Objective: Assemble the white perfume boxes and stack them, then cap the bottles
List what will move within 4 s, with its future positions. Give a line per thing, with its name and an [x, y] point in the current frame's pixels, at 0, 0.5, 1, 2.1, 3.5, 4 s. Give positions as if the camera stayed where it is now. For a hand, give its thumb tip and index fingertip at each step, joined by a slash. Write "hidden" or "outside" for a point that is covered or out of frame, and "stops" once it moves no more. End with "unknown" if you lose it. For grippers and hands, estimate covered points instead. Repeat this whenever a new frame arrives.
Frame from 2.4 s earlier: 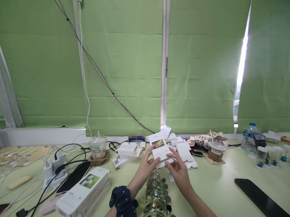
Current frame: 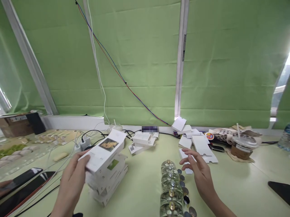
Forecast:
white perfume box with yellow flower picture: [104, 151] [95, 167] [97, 159] stops
white perfume box with yellow flower picture: [142, 138] [142, 138] [142, 138] [142, 136] [173, 146] [175, 144]
left hand: [91, 154]/[96, 152] [90, 166]/[89, 160] unknown
right hand: [190, 155]/[185, 155] [189, 154]/[185, 155] [190, 154]/[186, 155] [188, 152]/[184, 155] [185, 160]/[184, 151] [183, 158]/[183, 155]

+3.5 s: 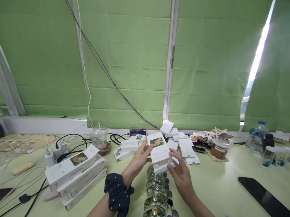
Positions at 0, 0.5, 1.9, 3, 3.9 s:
left hand: [154, 143]/[148, 136] [166, 169]/[155, 139] [166, 167]/[160, 148] [167, 169]/[163, 147] [166, 167]/[164, 147]
right hand: [169, 164]/[168, 155] [168, 162]/[168, 159] stops

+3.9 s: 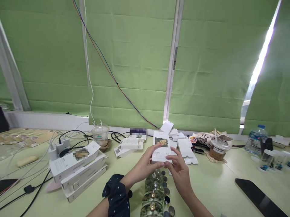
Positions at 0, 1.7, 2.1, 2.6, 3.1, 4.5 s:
white perfume box with yellow flower picture: [161, 147] [79, 153] stops
white perfume box with pink flower picture: [130, 143] [130, 143] [130, 143] [130, 143] [141, 136] [149, 156]
left hand: [165, 165]/[164, 145] [74, 157]/[70, 150] [124, 158]/[127, 147] [129, 151]/[135, 142] [139, 139]/[137, 134] [143, 153]/[142, 145]
right hand: [167, 162]/[166, 159] [175, 160]/[176, 157] [170, 164]/[171, 158] [171, 162]/[172, 157] [170, 159]/[171, 154] [163, 172]/[162, 171]

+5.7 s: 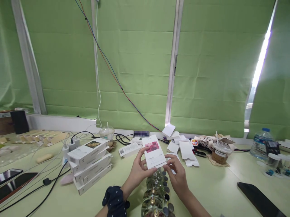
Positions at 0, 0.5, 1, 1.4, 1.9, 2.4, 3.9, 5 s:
white perfume box with pink flower picture: [154, 153] [155, 152] [153, 150] [153, 151] [152, 151] [114, 179] [107, 179] [107, 179]
white perfume box with green flower picture: [129, 149] [129, 149] [129, 149] [129, 149] [129, 149] [129, 149] hidden [153, 156]
left hand: [156, 168]/[150, 149] [157, 169]/[151, 148] [159, 167]/[150, 147] [158, 168]/[150, 147] [150, 157]/[150, 145] [106, 174]/[110, 172] unknown
right hand: [166, 164]/[166, 167] [166, 164]/[167, 168] [164, 162]/[164, 165] [165, 162]/[166, 165] [162, 167]/[161, 161] [170, 157]/[172, 157] [171, 156]/[172, 158] [161, 169]/[157, 164]

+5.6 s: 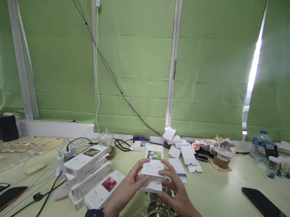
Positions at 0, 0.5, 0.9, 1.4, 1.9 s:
white perfume box with green flower picture: [153, 164] [154, 164] [153, 165] [154, 168] [131, 176]
left hand: [149, 174]/[150, 160] [154, 186]/[152, 163] [156, 185]/[152, 169] [161, 194]/[157, 171] [130, 192]/[131, 174]
right hand: [161, 193]/[160, 174] [163, 184]/[161, 175] [164, 182]/[161, 178] [164, 185]/[159, 182] [160, 198]/[152, 184]

